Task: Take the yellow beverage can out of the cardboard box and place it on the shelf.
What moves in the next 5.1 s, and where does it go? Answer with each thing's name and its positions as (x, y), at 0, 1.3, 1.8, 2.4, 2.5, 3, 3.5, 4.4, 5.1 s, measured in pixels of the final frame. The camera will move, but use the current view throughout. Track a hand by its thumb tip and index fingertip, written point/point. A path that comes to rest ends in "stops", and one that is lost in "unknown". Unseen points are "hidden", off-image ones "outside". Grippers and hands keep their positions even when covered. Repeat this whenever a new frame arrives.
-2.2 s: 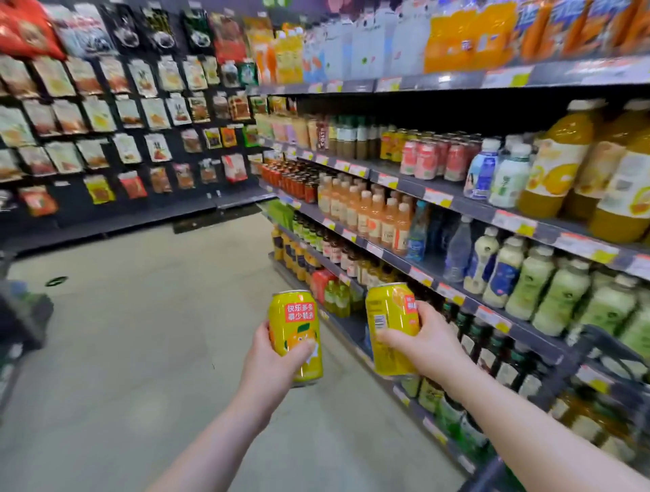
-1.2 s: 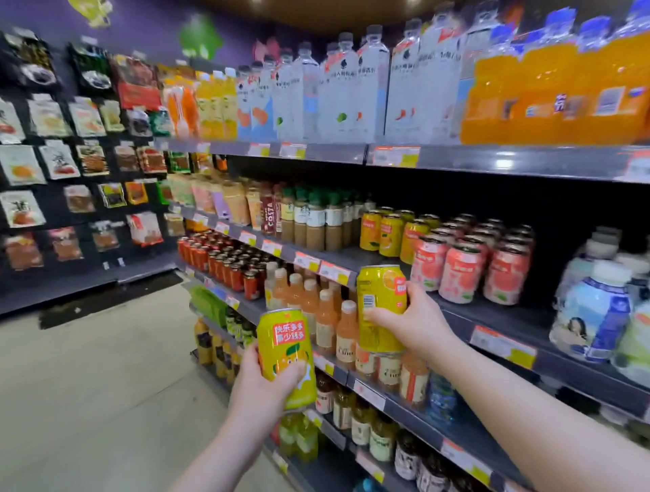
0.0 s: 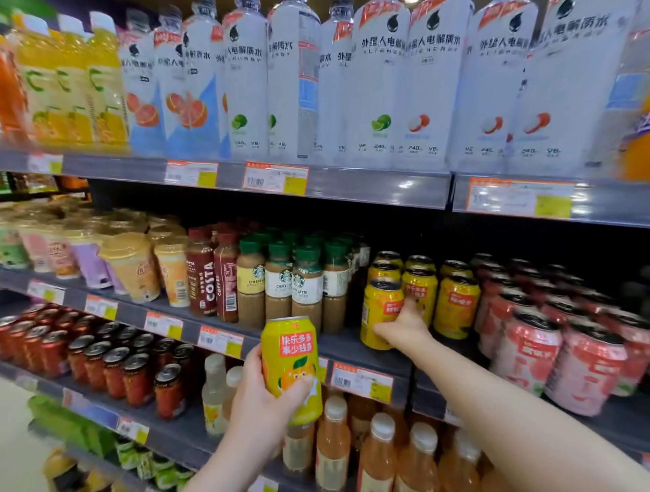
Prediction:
yellow beverage can: (382, 314) (374, 306) (374, 306) (374, 304) (374, 304) (376, 303) (369, 313) hidden hidden
yellow beverage can: (291, 369) (425, 330) (416, 314) (414, 313) (414, 313) (415, 312) (409, 321) hidden hidden
left hand: (310, 375)/(280, 343) (438, 349)/(407, 300) (380, 343)/(369, 327) (382, 330)/(367, 322) (382, 328)/(368, 322) (381, 328)/(367, 318) (435, 413)/(412, 358) unknown
right hand: (368, 325)/(396, 297) (433, 296)/(442, 293) (411, 305)/(429, 278) (403, 319)/(425, 297) (404, 318)/(424, 298) (411, 312)/(435, 289) (478, 407)/(497, 363) unknown

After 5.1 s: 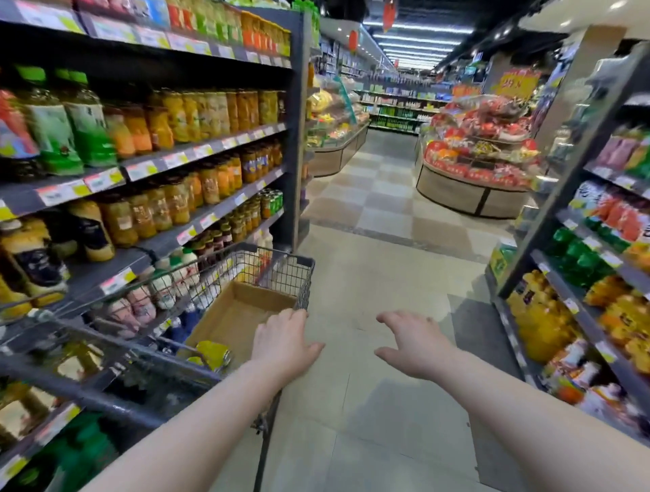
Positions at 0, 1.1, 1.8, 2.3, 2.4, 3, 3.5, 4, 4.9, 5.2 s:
yellow beverage can: (214, 354) (214, 354) (213, 354) (239, 334) (239, 333) (216, 287) (162, 233) outside hidden hidden
yellow beverage can: (197, 363) (197, 363) (200, 359) (211, 364) (213, 362) (198, 314) (133, 271) outside hidden hidden
left hand: (323, 339)/(305, 310) (219, 318)/(201, 325) (213, 353)/(194, 362) (219, 350)/(202, 374) (220, 350)/(204, 371) (205, 300)/(185, 318) (139, 249)/(107, 267) unknown
right hand: (373, 345)/(376, 313) (237, 300)/(232, 296) (207, 356)/(213, 344) (234, 336)/(234, 324) (235, 335)/(235, 323) (215, 290)/(210, 281) (157, 240)/(136, 220) outside unknown

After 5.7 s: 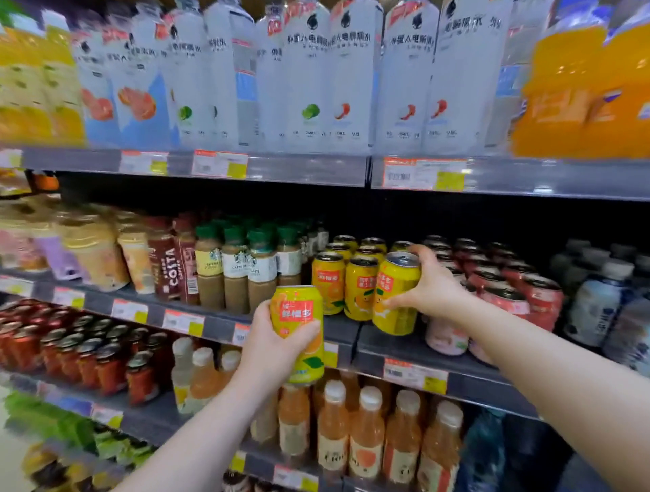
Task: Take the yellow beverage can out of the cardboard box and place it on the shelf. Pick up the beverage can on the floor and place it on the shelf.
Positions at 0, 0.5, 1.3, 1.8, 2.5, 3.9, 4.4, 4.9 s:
yellow beverage can: (298, 334) (306, 305) (316, 292) (319, 295) (319, 296) (314, 294) stops
left hand: (315, 320)/(289, 301) (318, 293)/(297, 276) (332, 292)/(311, 260) (330, 301)/(313, 267) (324, 313)/(313, 277) (238, 427)/(215, 387) outside outside
right hand: (379, 304)/(407, 248) (388, 301)/(405, 253) (401, 301)/(405, 260) (354, 278)/(360, 242) (312, 282)/(320, 259) (285, 395)/(290, 352) outside outside

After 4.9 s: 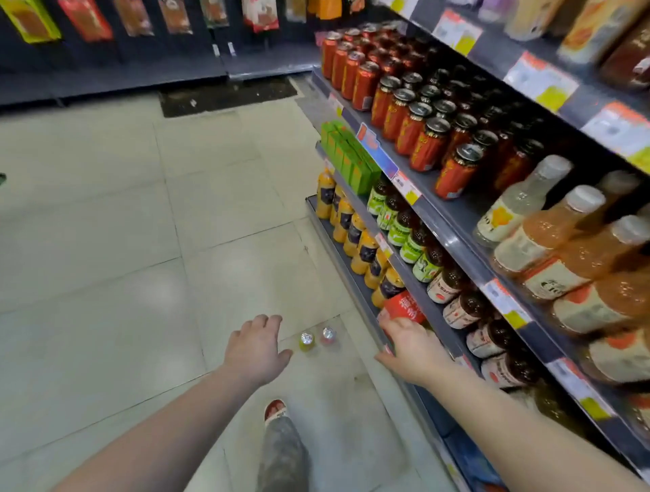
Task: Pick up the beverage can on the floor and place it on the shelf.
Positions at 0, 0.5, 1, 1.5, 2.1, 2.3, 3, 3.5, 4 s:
yellow beverage can: (307, 341) (307, 341) (307, 341) (309, 341) (306, 323) (304, 305) (373, 253) outside hidden
pink beverage can: (327, 336) (327, 336) (327, 336) (327, 336) (334, 320) (335, 305) (431, 268) hidden hidden
left hand: (292, 346)/(279, 314) (295, 320)/(286, 301) (305, 340)/(295, 324) (315, 350)/(304, 329) (313, 327)/(302, 311) (311, 310)/(301, 292) (385, 266)/(380, 232) outside unknown
right hand: (374, 350)/(380, 313) (337, 307)/(341, 293) (333, 331)/(332, 315) (327, 345)/(326, 324) (330, 329)/(335, 310) (329, 314)/(336, 293) (416, 273)/(442, 261) outside unknown

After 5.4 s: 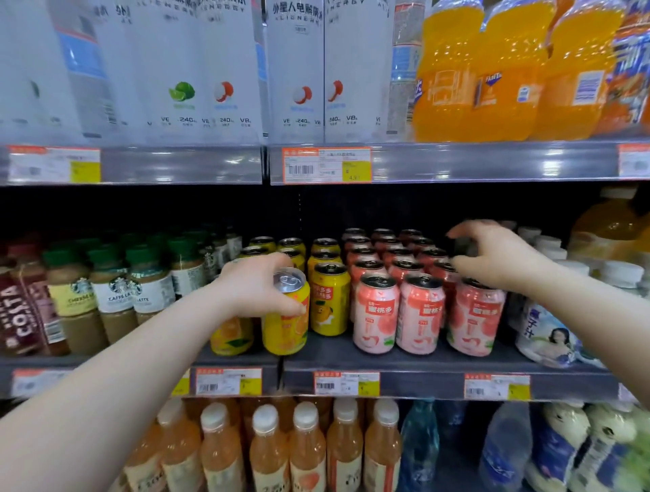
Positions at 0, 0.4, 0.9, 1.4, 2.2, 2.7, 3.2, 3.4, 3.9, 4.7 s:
yellow beverage can: (329, 298) (329, 298) (329, 298) (329, 298) (329, 298) (326, 299) (321, 307) (317, 313) stops
yellow beverage can: (285, 312) (276, 314) (282, 318) (289, 318) (275, 314) stops
pink beverage can: (474, 317) (429, 297) (429, 297) (429, 297) (429, 297) (429, 297) (429, 297) (429, 297) (429, 297) hidden
left hand: (306, 307)/(295, 267) (282, 305)/(288, 262) (277, 311)/(296, 264) (258, 316)/(255, 260) (241, 314)/(256, 263) (280, 310)/(285, 265) stops
right hand: (450, 261)/(446, 232) (354, 274)/(342, 259) (318, 276)/(312, 255) (277, 332)/(300, 290) (265, 327)/(284, 286) (315, 293)/(322, 255) (309, 303)/(314, 256) (305, 310)/(308, 262) (304, 309)/(306, 266) (311, 268)/(315, 247)

